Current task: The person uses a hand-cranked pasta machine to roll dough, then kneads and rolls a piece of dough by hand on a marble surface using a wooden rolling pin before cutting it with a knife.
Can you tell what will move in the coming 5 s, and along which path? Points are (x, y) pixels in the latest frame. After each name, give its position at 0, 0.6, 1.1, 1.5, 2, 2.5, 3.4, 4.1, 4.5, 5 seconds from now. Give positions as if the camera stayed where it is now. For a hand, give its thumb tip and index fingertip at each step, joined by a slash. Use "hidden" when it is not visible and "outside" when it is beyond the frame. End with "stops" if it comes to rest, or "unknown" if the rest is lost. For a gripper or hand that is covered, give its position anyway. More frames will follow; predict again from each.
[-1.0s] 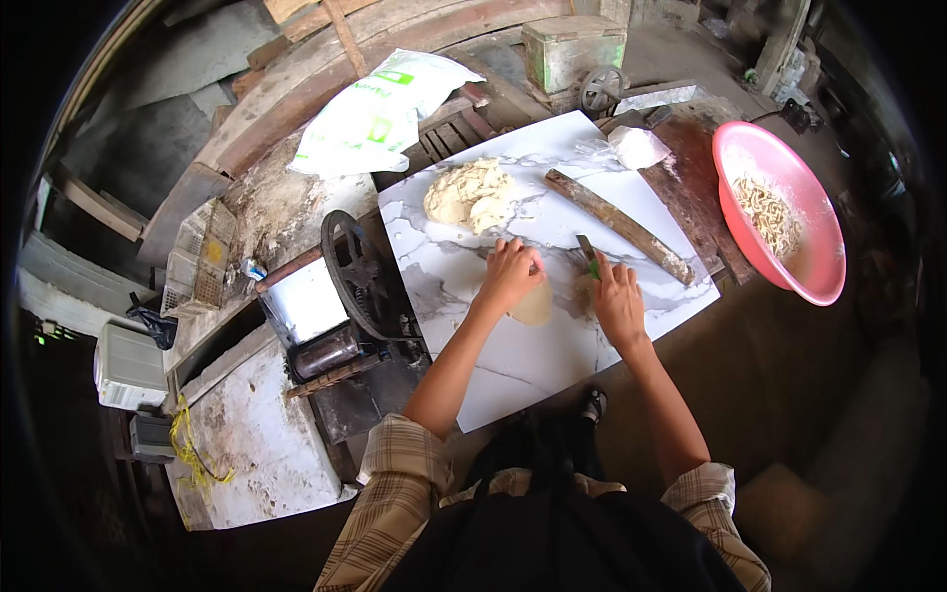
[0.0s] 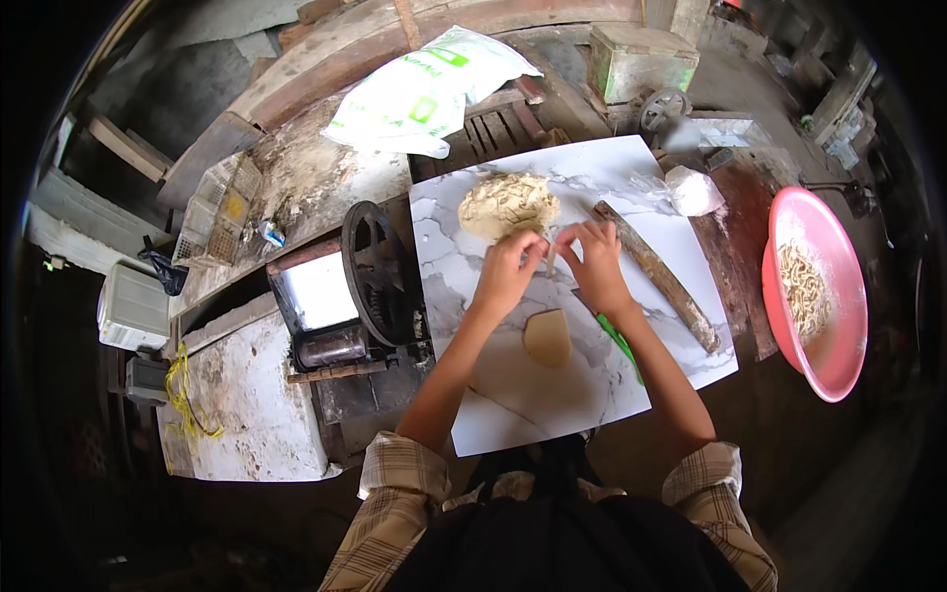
green-handled knife: (608, 326) (608, 326) (618, 323) (552, 344) (550, 347) (554, 380) (618, 322) (609, 319) (613, 310) (615, 331)
thin dough strip: (550, 255) (519, 222) hidden hidden hidden hidden hidden hidden hidden hidden
left hand: (545, 252)/(546, 249) (531, 225)/(515, 212) (526, 324)/(522, 304) (531, 354)/(527, 324) (529, 355)/(528, 325) (527, 354)/(527, 327) (541, 311)/(529, 306) (550, 264)/(517, 211) (573, 358)/(549, 309) (588, 407)/(559, 365)
right hand: (561, 250)/(561, 245) (564, 228)/(563, 219) (612, 333)/(621, 310) (557, 356)/(548, 311) (551, 365)/(550, 315) (561, 404)/(554, 354) (622, 313)/(629, 283) (601, 318)/(612, 285) (615, 318)/(612, 294) (602, 336)/(565, 322)

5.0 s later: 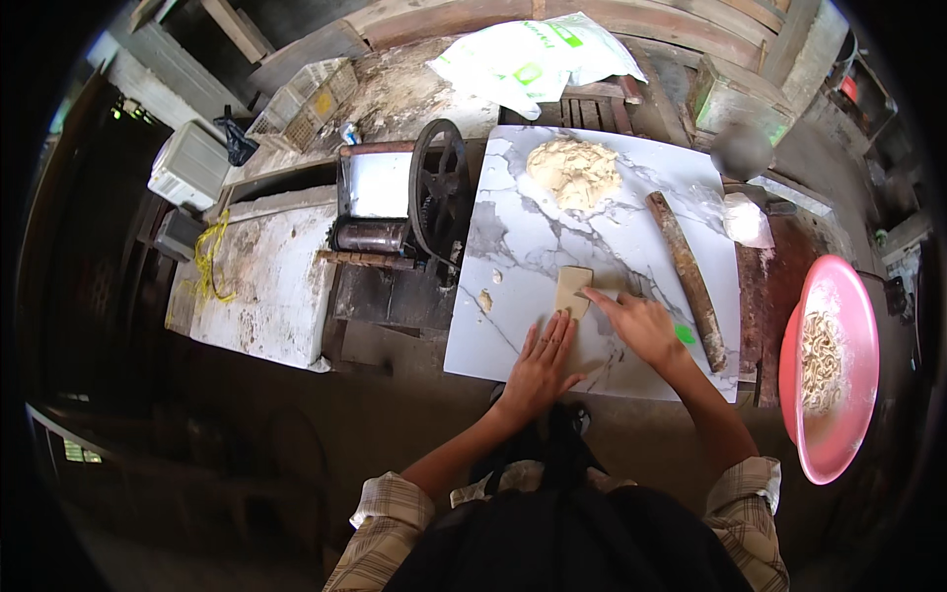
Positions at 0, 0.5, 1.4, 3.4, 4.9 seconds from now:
green-handled knife: (633, 314) (617, 309) (665, 312) hidden (641, 304)
small rounded dough offcut: hidden (571, 315) (571, 315) (582, 194) (551, 177)
right hand: (620, 315)/(590, 286) (601, 310)/(569, 291) (647, 310)/(622, 292) (590, 199)/(595, 190) (587, 284)/(587, 272)

